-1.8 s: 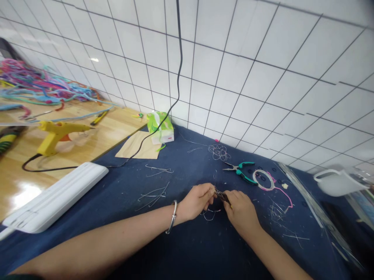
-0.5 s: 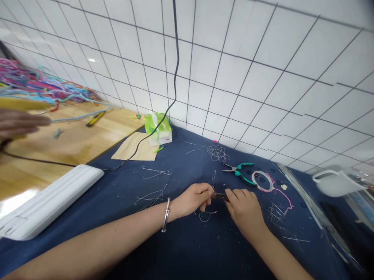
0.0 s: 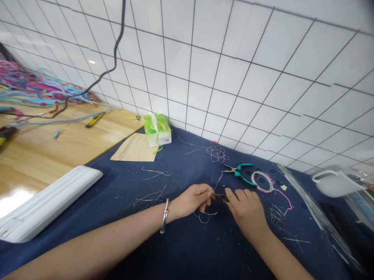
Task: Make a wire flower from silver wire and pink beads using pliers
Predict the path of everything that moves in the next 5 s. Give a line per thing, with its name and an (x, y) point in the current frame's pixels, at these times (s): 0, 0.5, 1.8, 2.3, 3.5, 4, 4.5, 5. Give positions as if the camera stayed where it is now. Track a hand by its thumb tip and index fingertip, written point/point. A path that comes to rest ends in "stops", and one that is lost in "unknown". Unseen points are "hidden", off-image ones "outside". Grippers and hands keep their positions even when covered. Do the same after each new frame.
left hand: (213, 192)/(213, 200) (212, 193)/(215, 201) (215, 196)/(215, 203) (215, 196)/(215, 201) (213, 193)/(214, 195) (212, 195)/(213, 198) (211, 194)/(214, 197) (212, 199)/(214, 203)
right hand: (229, 200)/(227, 190) (228, 201)/(228, 193) (226, 200)/(226, 199) (228, 200)/(227, 197) (231, 198)/(229, 195) (230, 201)/(229, 196) (229, 199)/(229, 195) (230, 205)/(231, 201)

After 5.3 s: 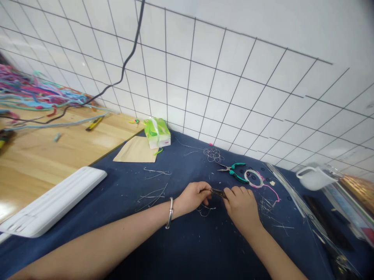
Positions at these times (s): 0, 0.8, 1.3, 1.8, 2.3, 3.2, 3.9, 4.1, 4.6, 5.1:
yellow-handled pliers with dark jaws: (223, 194) (222, 196) (224, 194) (227, 195) (226, 191) (232, 188) stops
left hand: (210, 192)/(212, 196) (210, 193)/(211, 198) (211, 192)/(213, 197) (211, 191)/(213, 197) (214, 201)/(213, 206) (215, 197)/(217, 199) (215, 193)/(214, 197) (215, 197)/(215, 199) (215, 195)/(216, 196) (215, 196)/(217, 195)
right hand: (226, 197)/(226, 192) (227, 199)/(228, 198) (227, 197)/(226, 192) (226, 196)/(225, 194) (217, 191)/(217, 196) (224, 188)/(222, 192) (220, 190)/(220, 196) (220, 191)/(220, 196) (222, 190)/(223, 196) (222, 189)/(224, 196)

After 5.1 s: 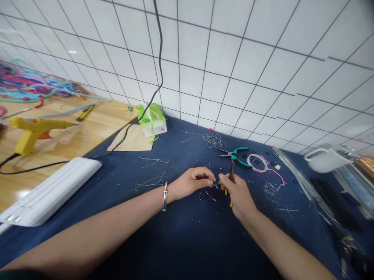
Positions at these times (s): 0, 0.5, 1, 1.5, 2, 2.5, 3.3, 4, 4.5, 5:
looped silver wire piece with pink beads: (209, 191) (213, 186) (214, 186) (215, 185) (214, 183) (198, 176) (193, 168) (190, 161) (187, 158) (187, 157)
yellow-handled pliers with dark jaws: (231, 176) (235, 177) (233, 178) (233, 177) (231, 177) (215, 173) (211, 169) (214, 168) (222, 167) (207, 181)
left hand: (213, 182)/(216, 181) (209, 187)/(217, 186) (214, 186)/(215, 184) (213, 182)/(214, 179) (210, 180)/(208, 181) (193, 175)/(191, 179) (193, 175)/(187, 174) (189, 170)/(183, 166) (186, 167)/(180, 164) (186, 167)/(180, 164)
right hand: (222, 175)/(224, 182) (225, 175)/(224, 181) (224, 177)/(224, 183) (224, 177)/(223, 181) (222, 176)/(221, 180) (206, 171)/(205, 175) (204, 169)/(202, 168) (209, 171)/(207, 168) (214, 166)/(210, 171) (199, 183)/(202, 177)

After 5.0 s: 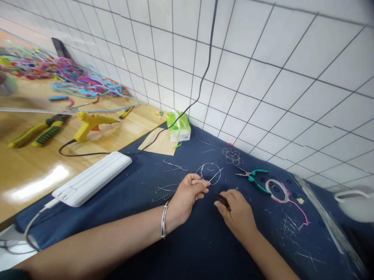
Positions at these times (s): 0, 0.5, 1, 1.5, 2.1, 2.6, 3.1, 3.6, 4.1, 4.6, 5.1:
looped silver wire piece with pink beads: (210, 173) (207, 169) (207, 167) (208, 167) (207, 163) (207, 164) (207, 165) (208, 168) (211, 165) stops
yellow-handled pliers with dark jaws: (224, 201) (218, 184) (214, 180) (214, 178) (210, 174) (210, 174) (211, 175) (211, 176) (215, 179) stops
left hand: (209, 184)/(202, 179) (205, 176)/(199, 174) (204, 174)/(200, 171) (206, 173)/(200, 170) (203, 169)/(198, 167) (204, 169)/(198, 167) (204, 170)/(198, 168) (204, 171)/(199, 168) (205, 173)/(203, 167) (206, 173)/(204, 171) (205, 172)/(202, 170)
right hand: (217, 203)/(219, 196) (216, 185)/(227, 186) (212, 182)/(223, 185) (213, 181)/(223, 184) (210, 177)/(219, 181) (210, 177)/(219, 181) (210, 178)/(219, 182) (210, 179)/(220, 182) (213, 182)/(222, 186) (212, 181)/(221, 187) (211, 181)/(219, 189)

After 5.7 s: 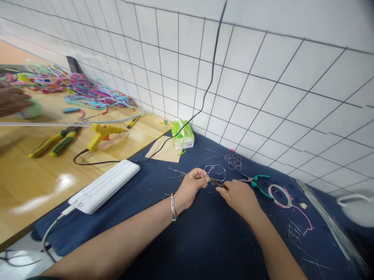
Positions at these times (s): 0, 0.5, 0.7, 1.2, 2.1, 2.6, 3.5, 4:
right hand: (219, 187)/(226, 190) (223, 186)/(231, 183) (223, 186)/(229, 181) (226, 185)/(229, 178) (228, 184)/(230, 178) (227, 183)/(230, 181) (225, 186)/(232, 187) (233, 181)/(231, 176)

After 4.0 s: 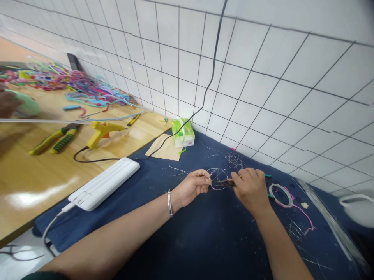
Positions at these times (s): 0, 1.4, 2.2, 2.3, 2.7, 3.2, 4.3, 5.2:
looped silver wire piece with pink beads: (217, 179) (220, 183) (217, 175) (217, 175) (216, 175) (216, 175) (221, 188) (216, 200)
yellow-handled pliers with dark jaws: (229, 183) (228, 185) (225, 183) (225, 183) (225, 184) (225, 187) (258, 201) (258, 201)
left hand: (211, 182)/(210, 178) (215, 186)/(213, 182) (212, 180)/(210, 179) (212, 180)/(209, 178) (212, 180)/(209, 180) (212, 180)/(209, 180) (218, 193)/(216, 178) (219, 187)/(225, 189)
right hand: (234, 180)/(232, 174) (231, 180)/(235, 186) (229, 184)/(232, 186) (228, 184)/(231, 187) (228, 184)/(231, 189) (223, 187)/(229, 191) (229, 195)/(222, 190) (227, 199)/(220, 198)

